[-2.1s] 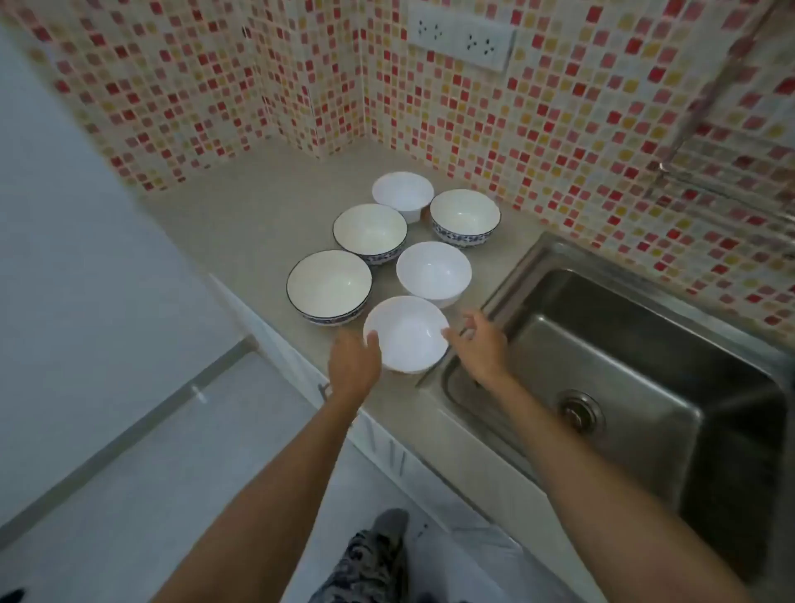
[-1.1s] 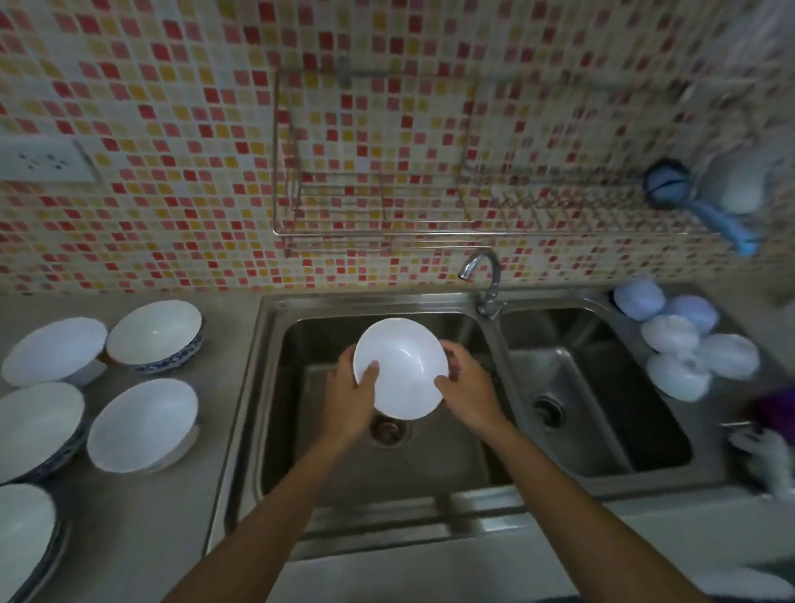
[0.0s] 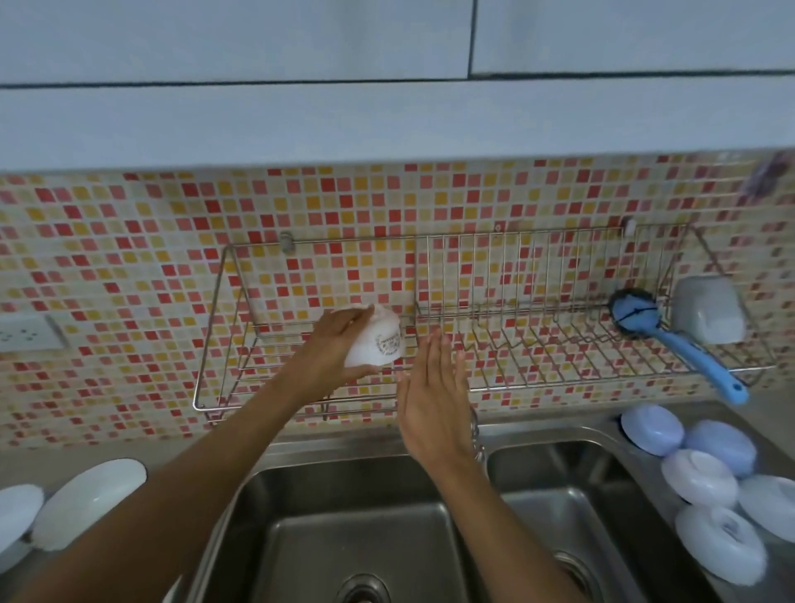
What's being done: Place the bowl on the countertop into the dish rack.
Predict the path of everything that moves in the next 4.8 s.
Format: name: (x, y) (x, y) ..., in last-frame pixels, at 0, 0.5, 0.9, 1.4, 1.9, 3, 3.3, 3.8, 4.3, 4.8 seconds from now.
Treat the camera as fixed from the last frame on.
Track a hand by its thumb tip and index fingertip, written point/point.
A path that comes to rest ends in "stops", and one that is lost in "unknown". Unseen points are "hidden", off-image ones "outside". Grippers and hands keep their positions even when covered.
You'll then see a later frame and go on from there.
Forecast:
white bowl with colorful print: outside outside outside outside outside (141, 408) (220, 351) (284, 322) (275, 336) (280, 344)
left hand: (375, 370)/(368, 309) (374, 382)/(378, 323) (355, 362)/(343, 333) (67, 599)/(28, 576) outside (12, 413)/(76, 389) (142, 340)/(165, 326) (308, 348)/(291, 296) (304, 368)/(297, 317) (312, 352)/(302, 315)
right hand: (404, 371)/(428, 337) (404, 371)/(426, 347) (405, 371)/(419, 340) outside/(180, 531) outside/(114, 595) (320, 402)/(342, 367) (357, 408)/(374, 377) (359, 411)/(372, 381) (365, 407)/(376, 378) (365, 406)/(375, 381)

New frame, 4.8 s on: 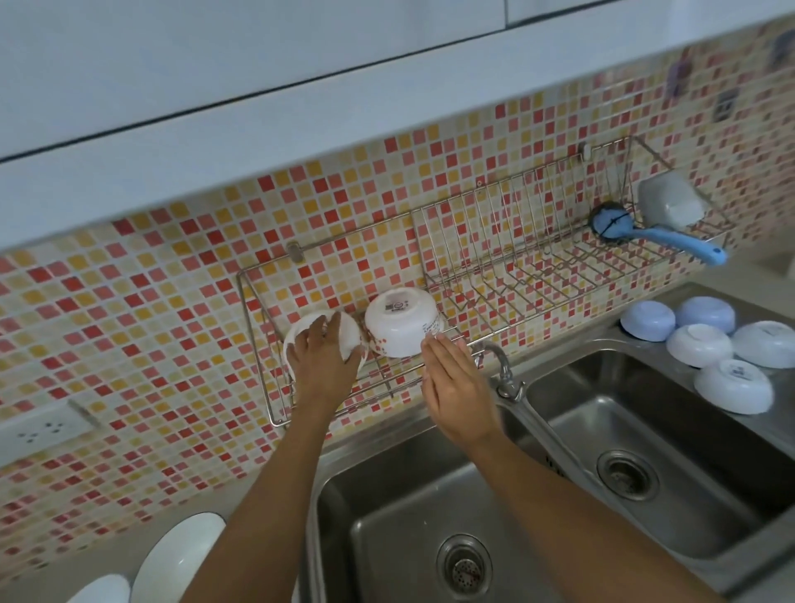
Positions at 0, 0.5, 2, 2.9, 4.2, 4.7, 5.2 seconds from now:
white bowl with colorful print: (101, 592) (101, 592) (101, 592) outside (268, 467) (353, 356) (382, 256)
left hand: (357, 342)/(334, 313) (346, 340)/(324, 322) (296, 511)/(253, 482) outside (187, 483)/(218, 471) (289, 347)/(310, 335) (402, 259)/(365, 234)
right hand: (426, 370)/(426, 346) (423, 375)/(423, 356) (329, 562)/(317, 508) outside/(101, 575) (325, 431)/(320, 431) (427, 346)/(443, 303) (432, 345)/(450, 307)

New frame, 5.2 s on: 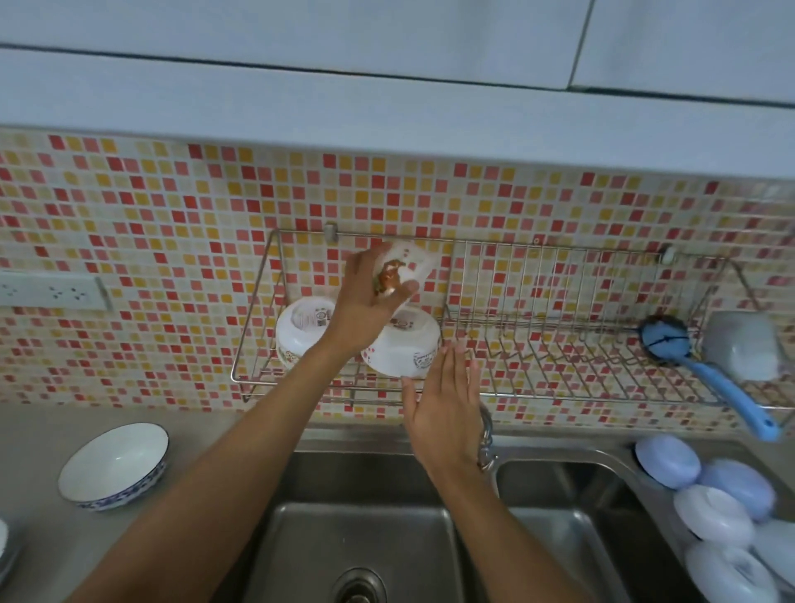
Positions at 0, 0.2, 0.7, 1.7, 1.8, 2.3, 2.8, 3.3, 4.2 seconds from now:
white bowl with colorful print: (401, 270) (409, 298) (403, 329) stops
blue-patterned bowl with dark rim: outside outside outside outside outside outside outside outside (187, 457)
left hand: (413, 281)/(391, 242) (422, 334)/(413, 278) (410, 364)/(417, 306) (336, 350)/(311, 321) (329, 371)/(311, 335) (162, 487)/(144, 444) outside outside (109, 422)/(157, 404)
right hand: (408, 376)/(446, 348) (408, 377)/(445, 350) (407, 376)/(444, 354) (407, 377)/(438, 356) (406, 382)/(435, 362) (192, 524)/(238, 462) outside outside (321, 403)/(331, 386)

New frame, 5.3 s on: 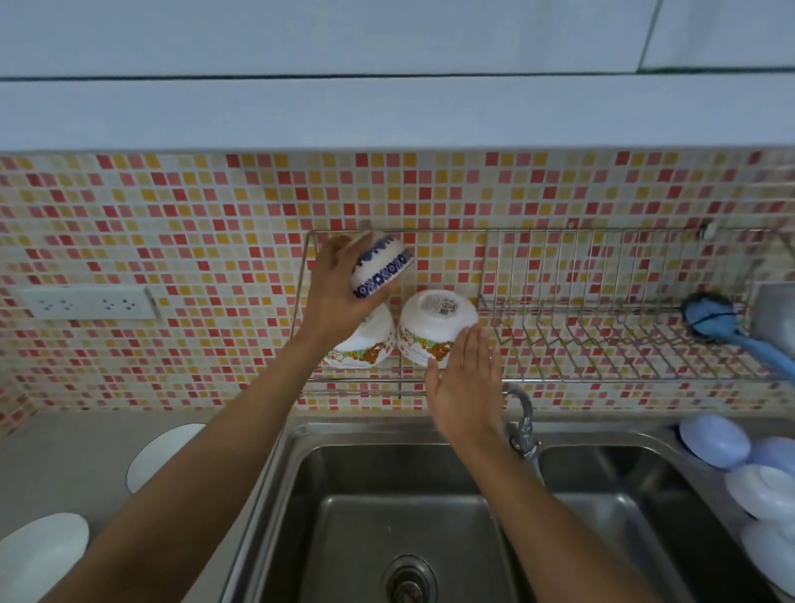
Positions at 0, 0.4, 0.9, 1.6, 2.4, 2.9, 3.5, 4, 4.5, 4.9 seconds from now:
blue-patterned bowl with dark rim: (378, 264) (358, 300) (355, 322) (361, 329) (368, 330) (370, 328) (360, 332) stops
left hand: (394, 282)/(371, 236) (385, 335)/(384, 292) (376, 360)/(378, 307) (378, 360)/(360, 297) (383, 352)/(361, 299) (384, 353)/(364, 295) (378, 351)/(365, 307) (265, 439)/(263, 397) outside outside
right hand: (434, 356)/(470, 328) (434, 357)/(469, 327) (434, 358)/(469, 328) (434, 358)/(467, 331) (434, 359)/(465, 334) (434, 358)/(463, 336) (435, 361)/(457, 333) (301, 475)/(314, 431) (25, 597)/(106, 533) (44, 598)/(77, 561)

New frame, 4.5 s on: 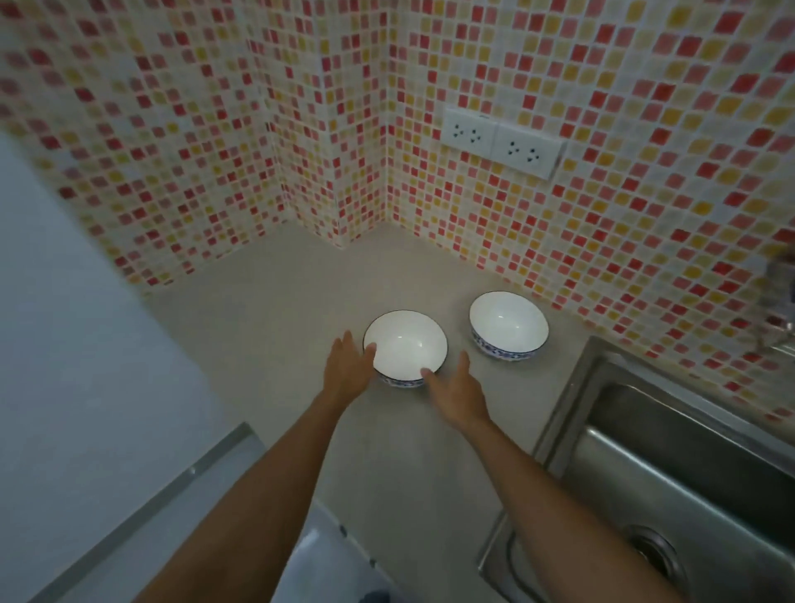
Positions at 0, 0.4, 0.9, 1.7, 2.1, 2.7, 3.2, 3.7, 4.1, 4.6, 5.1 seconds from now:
blue floral bowl with dark rim: (405, 348) (407, 350) (523, 362) outside outside outside outside outside stops
left hand: (371, 344)/(344, 334) (374, 363)/(370, 349) (499, 330)/(500, 331) outside outside outside outside outside outside outside outside
right hand: (424, 369)/(464, 354) (425, 375)/(437, 360) (554, 409)/(573, 375) outside outside outside outside outside outside outside outside

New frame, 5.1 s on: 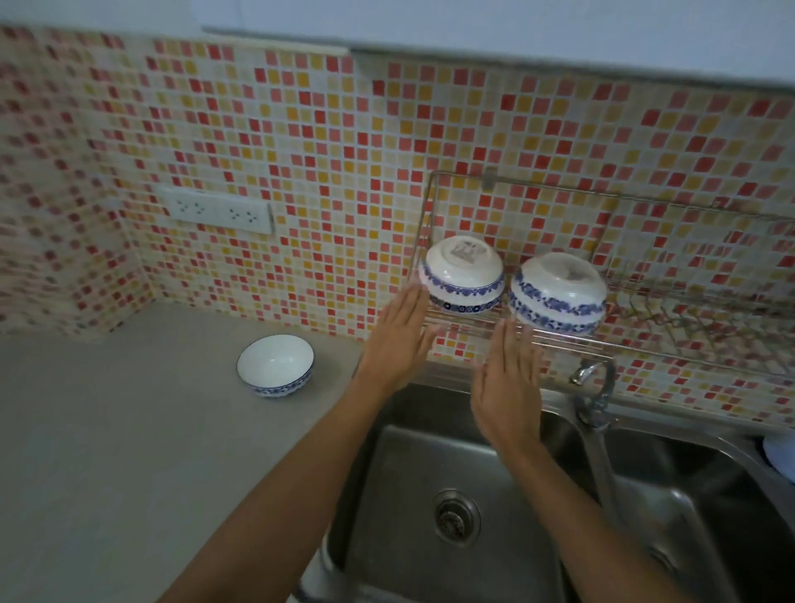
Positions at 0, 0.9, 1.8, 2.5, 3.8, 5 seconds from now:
blue floral bowl with dark rim: (276, 364) (276, 364) (323, 373) (412, 322) (492, 224) (472, 263)
left hand: (440, 324)/(425, 284) (251, 365)/(241, 368) (282, 347)/(300, 349) (358, 280)/(379, 278) (518, 245)/(509, 207) (486, 305)/(488, 248)
right hand: (478, 357)/(502, 323) (288, 371)/(319, 366) (349, 401)/(351, 392) (519, 309)/(548, 281) (529, 307)/(565, 276) (526, 308)/(563, 279)

